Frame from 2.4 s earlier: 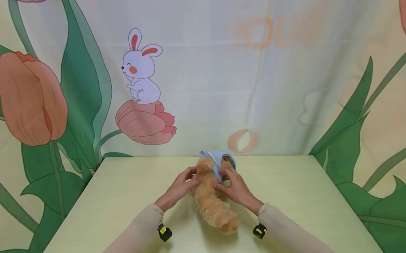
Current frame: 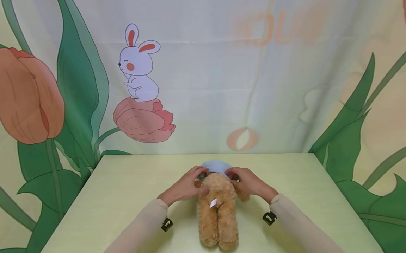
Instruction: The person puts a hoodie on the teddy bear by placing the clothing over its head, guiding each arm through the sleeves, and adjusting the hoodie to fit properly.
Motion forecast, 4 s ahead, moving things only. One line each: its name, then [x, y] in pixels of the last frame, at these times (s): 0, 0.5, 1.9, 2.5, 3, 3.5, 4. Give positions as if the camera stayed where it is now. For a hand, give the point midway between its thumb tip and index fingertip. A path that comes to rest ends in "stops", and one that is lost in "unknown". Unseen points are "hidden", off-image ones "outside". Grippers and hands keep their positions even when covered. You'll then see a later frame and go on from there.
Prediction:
light blue hoodie: [216, 167] [213, 169] [214, 176] stops
left hand: [204, 173] [204, 177] [207, 187] [204, 186] [203, 185] [204, 188] [203, 182]
right hand: [220, 172] [214, 175] [218, 187] [216, 186] [217, 184] [219, 188] [218, 184]

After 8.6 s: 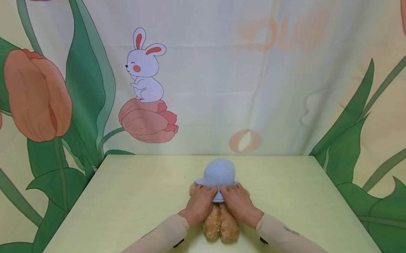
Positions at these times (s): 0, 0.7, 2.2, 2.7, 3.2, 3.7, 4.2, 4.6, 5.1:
left hand: [208, 188] [206, 189] [208, 162] stops
right hand: [218, 186] [220, 187] [216, 161] stops

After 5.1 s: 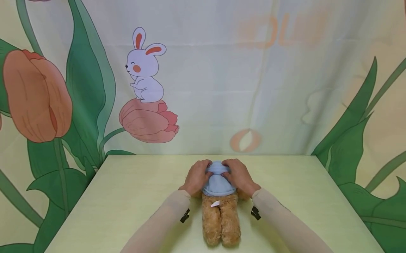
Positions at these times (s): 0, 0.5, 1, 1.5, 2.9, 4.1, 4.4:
light blue hoodie: [218, 180] [218, 181] [219, 181] [218, 182] [219, 187] [219, 190] [218, 185]
left hand: [207, 164] [207, 165] [207, 164] [207, 165] [208, 173] [206, 193] [200, 179]
right hand: [215, 164] [215, 165] [215, 164] [215, 166] [218, 172] [221, 194] [219, 184]

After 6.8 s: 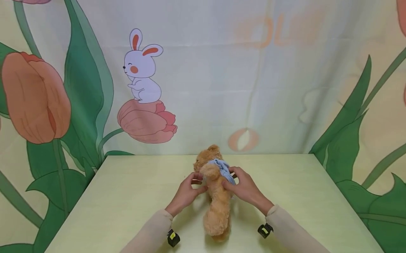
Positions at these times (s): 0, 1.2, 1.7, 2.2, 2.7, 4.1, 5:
left hand: [202, 174] [202, 181] [207, 178] [210, 176] [212, 177] stops
right hand: [216, 170] [223, 169] [229, 168] [224, 174] [222, 177] stops

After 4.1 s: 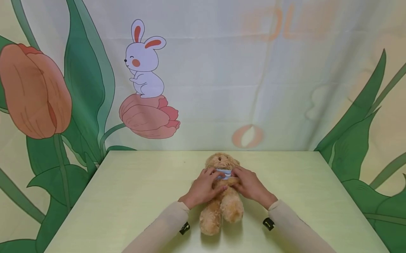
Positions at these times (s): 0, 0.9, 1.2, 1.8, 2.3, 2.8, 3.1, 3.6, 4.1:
light blue hoodie: [223, 174] [226, 174] [229, 175] [231, 175] [230, 175] [230, 174] [231, 174] [232, 175] [235, 176]
right hand: [224, 175] [226, 175] [228, 176] [232, 174] [232, 172] [232, 171] [232, 172] [231, 172] [239, 167]

